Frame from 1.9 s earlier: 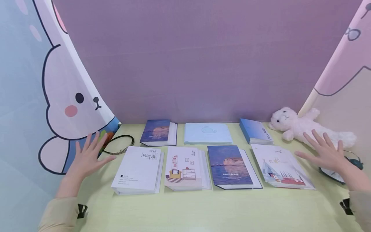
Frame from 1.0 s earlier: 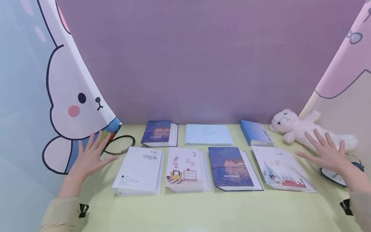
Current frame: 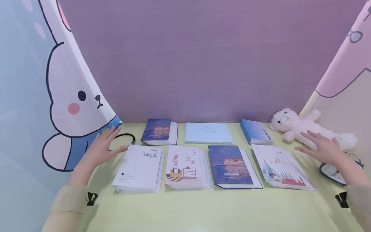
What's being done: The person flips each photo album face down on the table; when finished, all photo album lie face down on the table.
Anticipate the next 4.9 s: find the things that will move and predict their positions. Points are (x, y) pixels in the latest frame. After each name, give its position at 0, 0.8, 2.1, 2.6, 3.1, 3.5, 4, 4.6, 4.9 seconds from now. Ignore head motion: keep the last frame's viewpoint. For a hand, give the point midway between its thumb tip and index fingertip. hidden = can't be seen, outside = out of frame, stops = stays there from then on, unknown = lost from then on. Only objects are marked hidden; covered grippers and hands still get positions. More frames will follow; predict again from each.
left hand: (122, 137) (160, 124) (227, 126) (242, 129) (249, 132) (246, 135) (244, 141) stops
right hand: (299, 139) (276, 130) (255, 130) (253, 135) (252, 138) stops

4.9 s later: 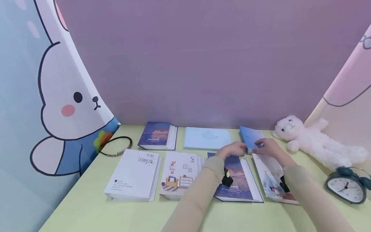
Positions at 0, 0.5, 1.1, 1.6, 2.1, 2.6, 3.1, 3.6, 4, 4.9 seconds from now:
blue gradient Polaroid album: (254, 138) (254, 135) (250, 131) (249, 130) (251, 131) (253, 131) (253, 134) (253, 135) (252, 136) (253, 139)
left hand: (245, 149) (245, 143) (242, 135) (244, 134) (246, 135) (251, 142) (248, 145) (246, 149) stops
right hand: (253, 147) (254, 143) (252, 134) (253, 130) (255, 128) (258, 128) (264, 131) (264, 133) (265, 136) (267, 145)

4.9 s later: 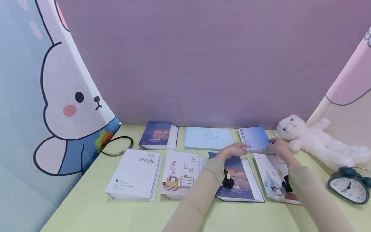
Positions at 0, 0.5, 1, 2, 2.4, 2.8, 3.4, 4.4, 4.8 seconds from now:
left hand: (248, 149) (247, 148) (248, 149) (248, 149) (247, 147) (236, 135) (210, 127) (188, 137) (186, 140)
right hand: (269, 145) (269, 144) (268, 144) (269, 144) (268, 142) (264, 135) (235, 127) (202, 137) (200, 142)

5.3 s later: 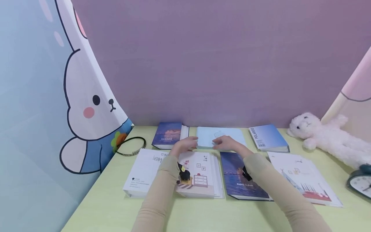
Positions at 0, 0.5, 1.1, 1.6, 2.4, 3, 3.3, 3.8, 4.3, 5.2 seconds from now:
pale blue whale album: (221, 137) (221, 137) (222, 136) (223, 135) (223, 133) (223, 133) (223, 132) (221, 130) (219, 126) (218, 119)
left hand: (196, 142) (195, 137) (195, 135) (196, 131) (199, 126) (204, 127) (210, 133) (212, 132) (212, 131) (212, 129)
right hand: (212, 144) (212, 143) (212, 144) (209, 138) (206, 134) (212, 126) (215, 123) (217, 119) (221, 112) (229, 110)

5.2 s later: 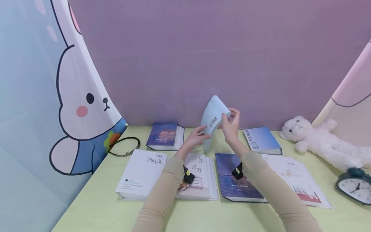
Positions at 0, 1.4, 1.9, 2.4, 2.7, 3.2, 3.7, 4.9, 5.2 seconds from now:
pale blue whale album: (213, 120) (215, 133) (213, 136) (213, 138) stops
left hand: (208, 130) (207, 141) (204, 142) (203, 143) (205, 144) (204, 144) (201, 147) (200, 145) (198, 143)
right hand: (225, 111) (234, 122) (234, 130) (235, 136) (235, 142) (230, 142) (231, 144) (230, 143) (230, 141)

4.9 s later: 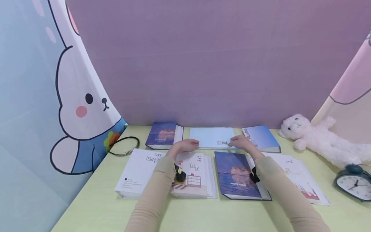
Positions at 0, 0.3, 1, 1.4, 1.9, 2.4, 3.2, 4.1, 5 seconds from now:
small purple seascape album: (164, 135) (164, 135) (164, 135) (164, 135) (164, 135) (164, 135) (165, 134) (164, 131) (168, 125)
left hand: (198, 144) (197, 142) (171, 127) (153, 129) (150, 136) (147, 138) (146, 138) (145, 130) (151, 122)
right hand: (229, 142) (228, 139) (199, 127) (178, 131) (168, 140) (168, 145) (169, 146) (167, 143) (165, 133)

